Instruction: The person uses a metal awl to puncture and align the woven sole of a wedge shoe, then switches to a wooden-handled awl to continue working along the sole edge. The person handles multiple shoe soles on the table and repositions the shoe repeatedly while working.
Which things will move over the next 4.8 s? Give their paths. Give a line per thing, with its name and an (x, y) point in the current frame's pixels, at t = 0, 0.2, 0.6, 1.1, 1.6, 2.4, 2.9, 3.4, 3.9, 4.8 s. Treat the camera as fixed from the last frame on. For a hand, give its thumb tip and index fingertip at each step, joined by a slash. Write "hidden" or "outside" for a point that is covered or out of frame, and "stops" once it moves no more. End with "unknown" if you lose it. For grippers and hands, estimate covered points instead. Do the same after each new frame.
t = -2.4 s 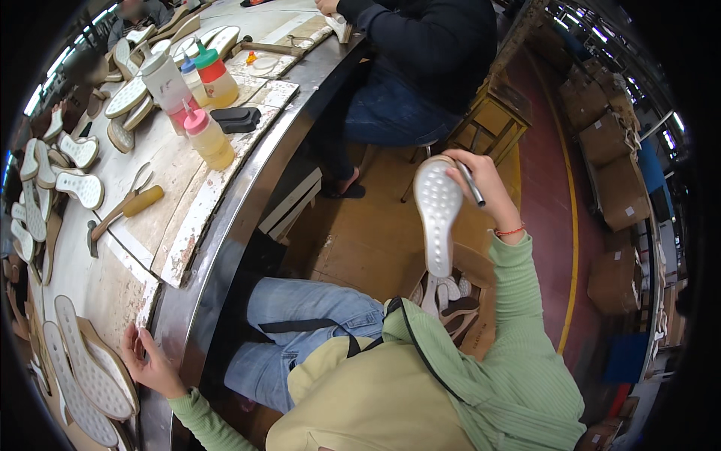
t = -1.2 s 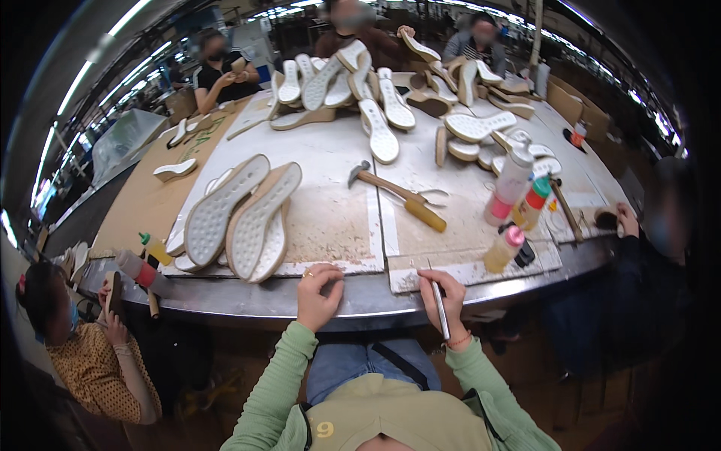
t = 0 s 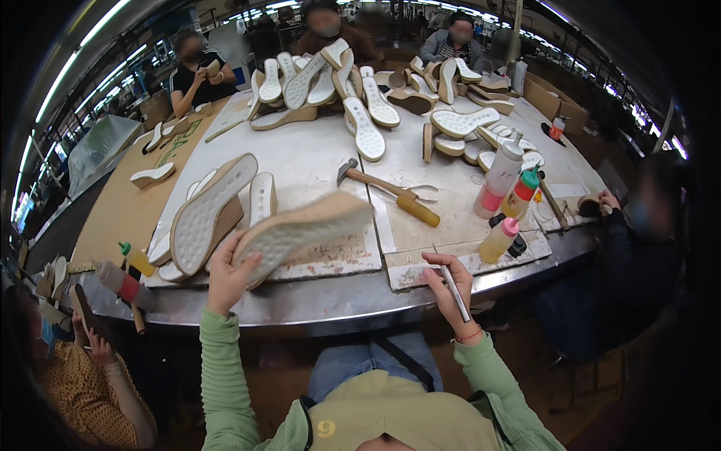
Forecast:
metal awl: (454, 291) (458, 279) (445, 302) (396, 326) (436, 281) (433, 198) (400, 217) (407, 214) stops
woven wedge sole with white top: (302, 231) (358, 257) (371, 248) (344, 246) (353, 263) (358, 262) (359, 266) (367, 237) (370, 223) (371, 225)
woven wedge sole with white top: (284, 117) (284, 117) (284, 117) (284, 117) (284, 117) (284, 117) (284, 117) (284, 117) (284, 119) (276, 131)
left hand: (261, 254)/(256, 235) (311, 254)/(314, 231) (378, 288)/(345, 247) (342, 297)/(325, 269) (340, 307)/(329, 277) (317, 268)/(313, 237) (295, 160)/(282, 145) (269, 137)/(259, 141) (292, 127)/(280, 113) (252, 132)/(239, 143)
right hand: (425, 272)/(428, 258) (424, 270)/(428, 251) (412, 285)/(418, 266) (364, 317)/(360, 299) (390, 277)/(384, 265) (398, 184)/(392, 184) (377, 208)/(373, 200) (384, 204)/(382, 197) stops

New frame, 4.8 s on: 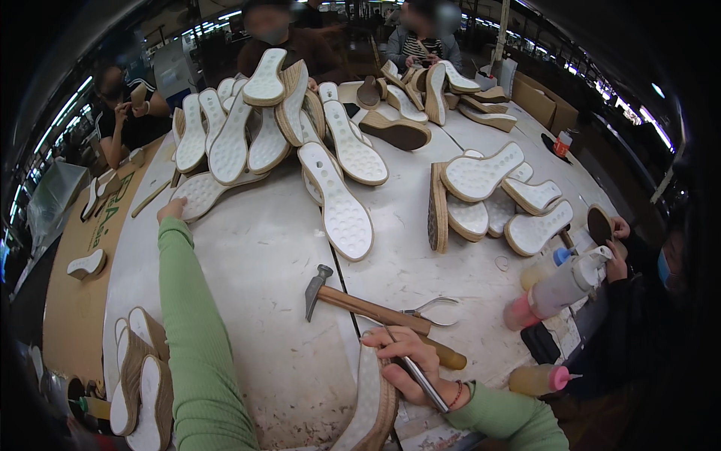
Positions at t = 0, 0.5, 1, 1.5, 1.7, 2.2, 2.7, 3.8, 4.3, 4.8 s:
metal awl: (424, 382) (419, 374) (414, 357) (424, 354) (424, 364) (422, 404) outside (427, 437) stops
woven wedge sole with white top: (372, 400) (361, 427) (355, 421) (361, 414) (356, 422) outside outside outside stops
woven wedge sole with white top: (214, 189) (160, 187) (93, 239) (129, 375) (138, 356) (137, 392) stops
left hand: (184, 197)/(172, 211) (134, 139)/(124, 138) (35, 296)/(41, 283) (116, 437)/(107, 417) (121, 410)/(108, 398) outside outside outside/(344, 441) outside/(348, 444) outside/(347, 444)
right hand: (383, 367)/(379, 353) (379, 359)/(377, 346) (378, 343)/(375, 332) (387, 340)/(385, 330) (386, 348)/(387, 338) (392, 388)/(390, 375) outside outside/(390, 440) (372, 447)/(393, 442) outside/(394, 439)

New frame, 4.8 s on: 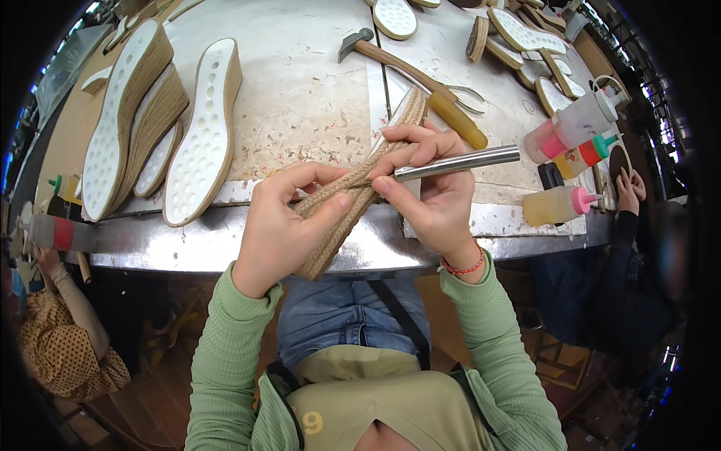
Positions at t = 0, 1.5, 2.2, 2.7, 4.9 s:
metal awl: (453, 165) (457, 164) (473, 145) (474, 115) (463, 100)
woven wedge sole with white top: (350, 196) (358, 191) (362, 180) (369, 173) (375, 172)
left hand: (350, 197)/(343, 180) (345, 193)/(345, 178) (364, 181)/(360, 156) (363, 175)/(361, 152) (366, 169)/(365, 158)
right hand: (377, 183)/(411, 157) (385, 176)/(424, 156) (405, 164)/(437, 140) (411, 144)/(439, 115) (402, 146)/(427, 112)

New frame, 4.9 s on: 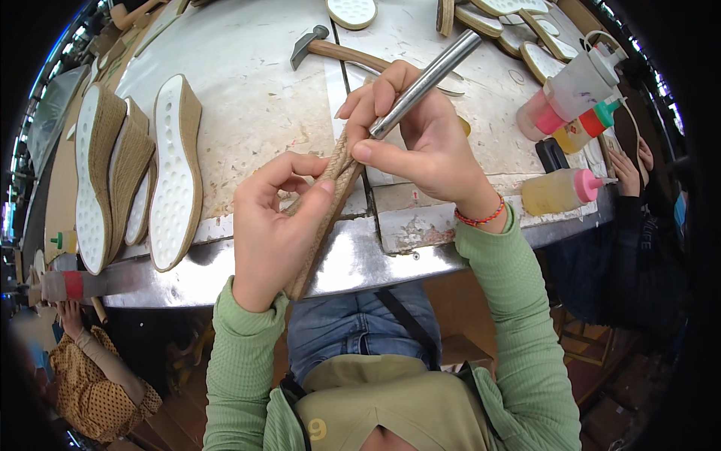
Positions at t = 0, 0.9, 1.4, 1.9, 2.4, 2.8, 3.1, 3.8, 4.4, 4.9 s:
metal awl: (421, 87) (434, 82) (429, 85) (432, 85) (440, 80) (439, 85) (463, 69) (483, 72) (437, 100) (427, 112)
woven wedge sole with white top: (335, 189) (338, 178) (337, 178) (339, 174) (341, 172) (342, 173) (339, 171) (310, 214) (317, 193) (325, 193)
left hand: (327, 186)/(326, 172) (326, 177)/(327, 163) (327, 177)/(326, 164) (327, 170)/(329, 159) (329, 168)/(332, 163) (333, 163)/(333, 160) (338, 153)/(335, 159) (255, 293)/(215, 245) (341, 208)/(316, 152) (342, 195)/(333, 167)
right hand: (357, 156)/(380, 111) (367, 142)/(394, 99) (365, 142)/(394, 101) (366, 136)/(384, 99) (370, 128)/(402, 90) (372, 133)/(394, 99) (413, 90)/(430, 69) (439, 65)/(453, 57) (371, 146)/(396, 118) (362, 159)/(382, 134)

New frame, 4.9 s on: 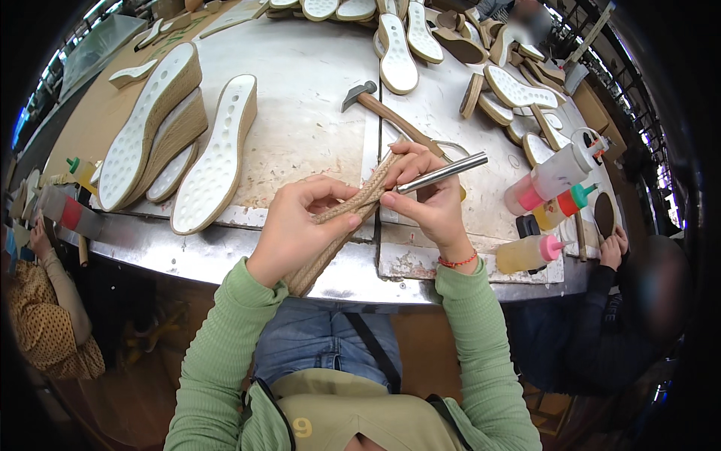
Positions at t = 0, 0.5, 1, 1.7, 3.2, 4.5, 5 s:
metal awl: (438, 175) (437, 169) (436, 177) (436, 176) (472, 163) (477, 177) (472, 183)
woven wedge sole with white top: (347, 216) (346, 219) (345, 219) (345, 216) (331, 231) (344, 227) (336, 225)
left hand: (360, 221)/(357, 199) (359, 220)/(356, 198) (362, 221)/(360, 195) (360, 228)/(360, 195) (294, 295)/(272, 230) (318, 240)/(320, 212) (404, 161)/(375, 138)
right hand: (382, 198)/(403, 183) (385, 192)/(403, 178) (380, 199)/(401, 184) (382, 197)/(401, 185) (441, 155)/(449, 149) (421, 194)/(439, 178) (469, 201)/(478, 186)

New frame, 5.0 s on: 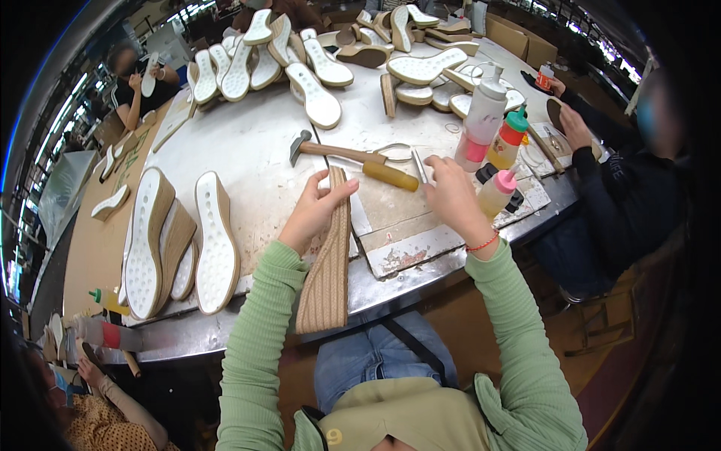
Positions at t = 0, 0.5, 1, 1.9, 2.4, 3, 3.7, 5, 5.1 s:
wooden-handled awl: (389, 175) (375, 166) (345, 311) (335, 296) (335, 291) (333, 293) (341, 302) (359, 315) (360, 311)
woven wedge sole with white top: (328, 257) (286, 247) (278, 242) (278, 244) (283, 242) (279, 243) (280, 243) (276, 241) (273, 240)
left hand: (351, 182)/(327, 175) (249, 180)/(238, 169) (219, 192)/(199, 186) (221, 197)/(209, 190) (225, 194)/(215, 182) (218, 195)/(203, 188) (216, 195)/(200, 191) (211, 193)/(194, 190) (210, 193)/(190, 195)
right hand: (425, 184)/(427, 167) (372, 173)/(368, 159) (338, 311)/(319, 285) (339, 314)/(321, 282) (337, 314)/(321, 277) (340, 316)/(321, 280) (347, 322)/(325, 288) (342, 322)/(356, 313) (346, 319)/(359, 310)

